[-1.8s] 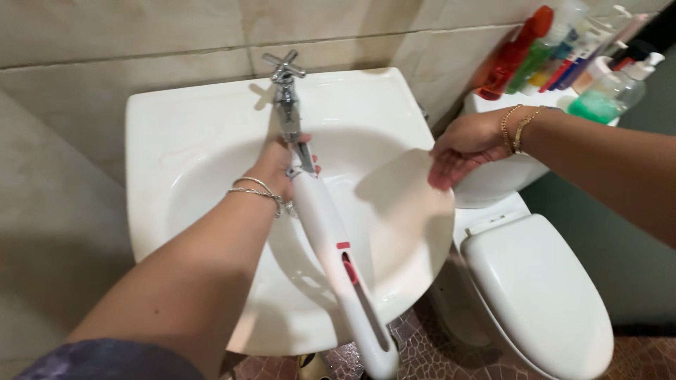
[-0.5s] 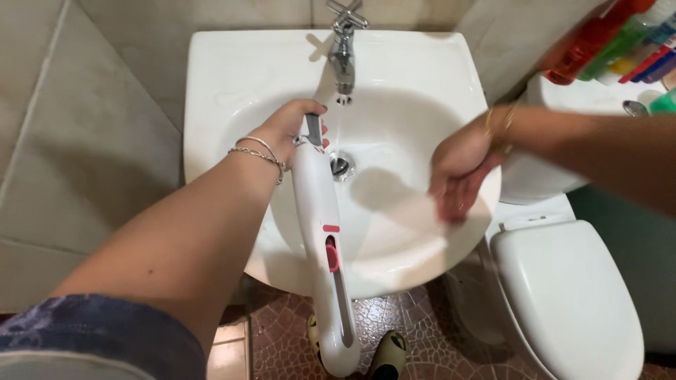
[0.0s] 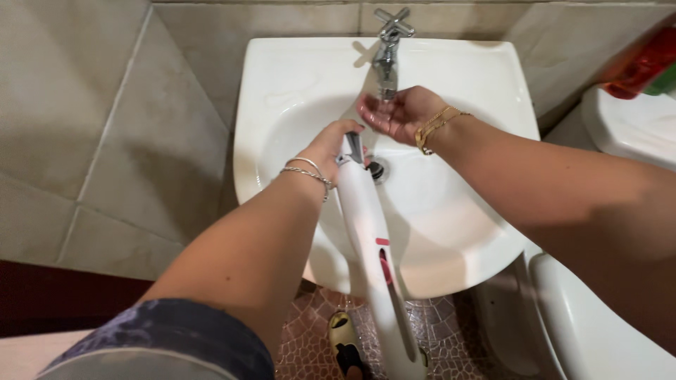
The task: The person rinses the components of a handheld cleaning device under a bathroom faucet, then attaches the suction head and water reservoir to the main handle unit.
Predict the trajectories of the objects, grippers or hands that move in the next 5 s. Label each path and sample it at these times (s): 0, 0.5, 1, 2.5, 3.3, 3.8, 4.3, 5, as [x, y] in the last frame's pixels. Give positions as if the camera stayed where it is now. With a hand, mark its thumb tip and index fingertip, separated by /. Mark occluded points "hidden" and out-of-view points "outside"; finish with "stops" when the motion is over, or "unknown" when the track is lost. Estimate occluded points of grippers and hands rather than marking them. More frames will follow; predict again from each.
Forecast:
white handheld mini mop with red slider and gray folding sponge head: [373, 232] [370, 234] [373, 229] [411, 222] [413, 210] [393, 219] [380, 231] [382, 219]
left hand: [359, 124]/[360, 135] [367, 122]/[366, 136] [377, 124]/[370, 137] [392, 108]/[390, 115] [324, 125]/[339, 130] [292, 151]/[305, 151] [292, 145]/[311, 150] [280, 131]/[310, 129]
right hand: [393, 96]/[369, 98] [402, 119]/[385, 133] [506, 143]/[504, 175] [482, 114]/[455, 132] [397, 150]/[393, 160] [395, 118]/[378, 107] [332, 79]/[308, 89] [294, 90]/[274, 122]

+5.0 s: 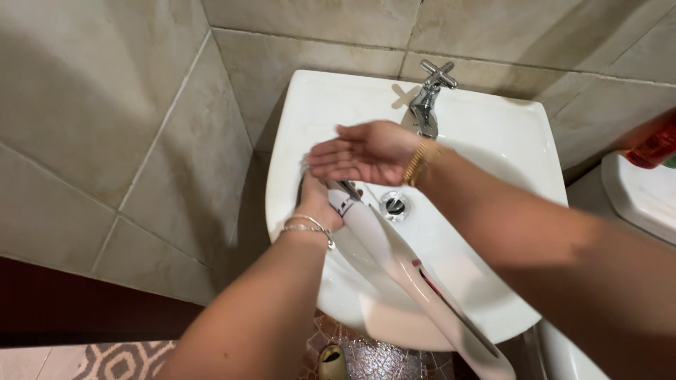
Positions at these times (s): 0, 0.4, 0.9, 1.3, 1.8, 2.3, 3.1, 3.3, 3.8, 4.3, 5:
white handheld mini mop with red slider and gray folding sponge head: [405, 260] [402, 258] [429, 266] [429, 268] [436, 273] [445, 274] [434, 280] [434, 282] [446, 281] [436, 266] [444, 275]
left hand: [314, 160]/[343, 162] [324, 167]/[334, 170] [369, 161]/[383, 166] [365, 166]/[381, 173] [370, 166]/[386, 175] [418, 146]/[418, 156] [380, 166]/[395, 173] [382, 166]/[394, 171] [405, 154]/[419, 166] [376, 153]/[390, 153] [380, 168]/[394, 167]
right hand: [339, 126]/[314, 152] [425, 167]/[405, 160] [468, 92]/[442, 106] [455, 151]/[437, 148] [420, 159]/[402, 154] [488, 39]/[455, 56] [419, 164]/[402, 157] [417, 167]/[399, 159] [489, 68]/[452, 74] [468, 137]/[441, 132] [482, 111]/[447, 114]

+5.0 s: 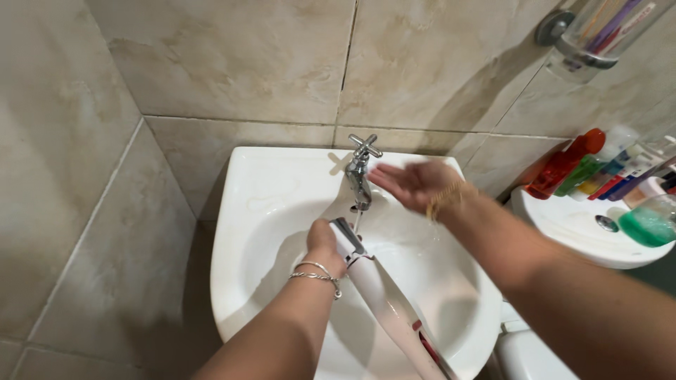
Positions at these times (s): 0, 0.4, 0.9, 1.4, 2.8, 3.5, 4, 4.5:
white handheld mini mop with red slider and gray folding sponge head: [405, 319] [410, 316] [405, 316] [424, 321] [410, 302] [472, 315] [476, 335] [477, 348]
left hand: [330, 223]/[343, 220] [332, 221]/[345, 222] [316, 228]/[329, 229] [353, 211]/[368, 217] [325, 221]/[328, 226] [359, 215]/[373, 235] [306, 346]/[302, 333] [367, 360]/[357, 356]
right hand: [410, 163]/[382, 167] [412, 183]/[393, 184] [370, 204]/[353, 196] [443, 137]/[424, 146] [348, 256]/[372, 237] [414, 253]/[420, 249] [426, 271]/[428, 276] [438, 276]/[434, 281]

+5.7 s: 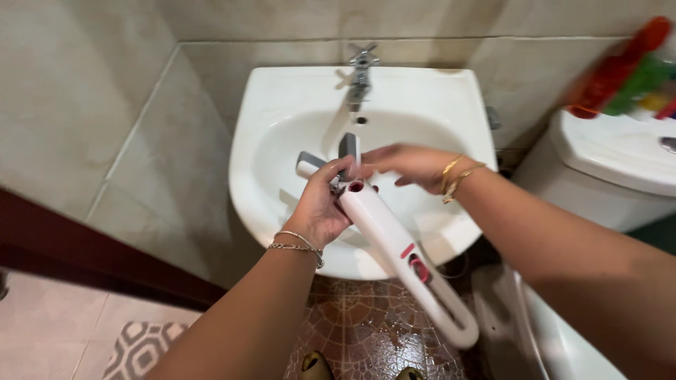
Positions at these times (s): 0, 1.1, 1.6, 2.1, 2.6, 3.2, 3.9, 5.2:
white handheld mini mop with red slider and gray folding sponge head: [397, 244] [366, 237] [396, 244] [397, 254] [394, 241] [400, 246] [349, 221] [324, 227]
left hand: [347, 156]/[359, 164] [311, 162]/[327, 173] [354, 167]/[371, 179] [359, 172]/[374, 181] [341, 170]/[360, 176] [352, 170]/[368, 187] [321, 146]/[333, 164] [291, 146]/[308, 163]
right hand: [360, 169]/[359, 167] [412, 122]/[393, 122] [482, 129]/[485, 141] [446, 157]/[496, 121] [379, 115]/[370, 127] [366, 121]/[350, 111] [448, 64]/[428, 74] outside/[314, 5]

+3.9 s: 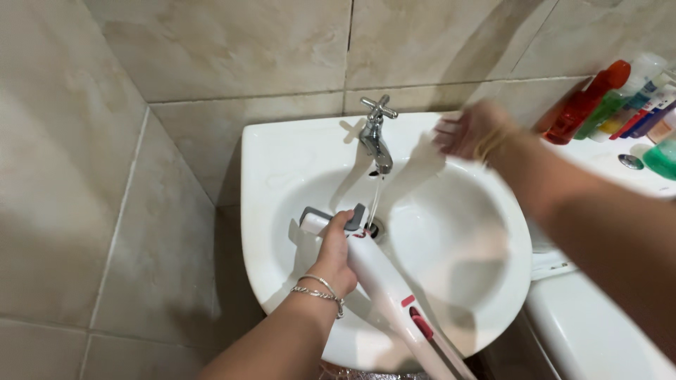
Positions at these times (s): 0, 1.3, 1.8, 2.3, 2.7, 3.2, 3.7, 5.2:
white handheld mini mop with red slider and gray folding sponge head: [398, 293] [384, 312] [383, 311] [382, 310] [386, 307] [422, 237] [432, 232] [387, 209]
left hand: [350, 211]/[365, 228] [329, 222]/[347, 236] [330, 222]/[349, 233] [329, 220]/[346, 230] [335, 217]/[353, 227] [357, 161]/[361, 168] [322, 132]/[327, 147] [275, 135]/[275, 142]
right hand: [459, 112]/[437, 121] [360, 31]/[339, 67] [410, 151]/[410, 152] [401, 181]/[389, 176] [430, 57]/[404, 82] [398, 258]/[392, 220] [419, 262]/[397, 228] [424, 210]/[423, 222]

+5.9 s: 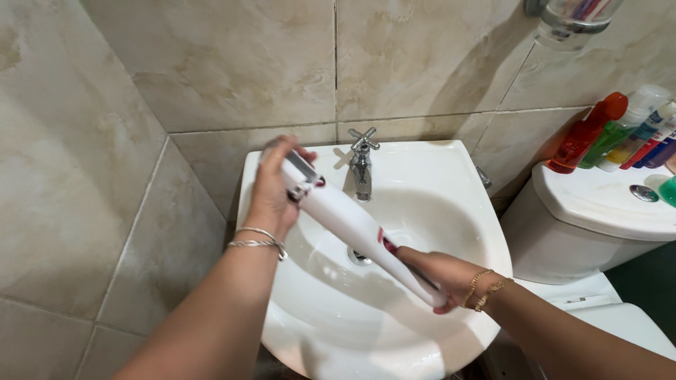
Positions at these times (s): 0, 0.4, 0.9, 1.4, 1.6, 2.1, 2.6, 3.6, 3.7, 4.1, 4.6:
white handheld mini mop with red slider and gray folding sponge head: [365, 234] [356, 208] [372, 219] [375, 213] [377, 209] [376, 198] [358, 195] [354, 218] [350, 219] [350, 226] [345, 227]
left hand: [296, 141]/[293, 140] [297, 132]/[298, 132] [305, 184]/[320, 194] [319, 187]/[328, 206] [318, 188]/[322, 195] [329, 180]/[316, 178] [309, 166]/[292, 167] [289, 162]/[301, 192] [283, 170]/[296, 194] [290, 167]/[299, 188] [285, 159]/[297, 191]
right hand: [394, 252]/[400, 279] [403, 245]/[396, 257] [442, 218]/[433, 203] [451, 189]/[452, 177] [449, 194]/[456, 183] [444, 216]/[452, 213] [418, 231]/[422, 227] [425, 239]/[400, 227] [426, 242]/[403, 226] [406, 261]/[413, 261] [394, 264]/[398, 266]

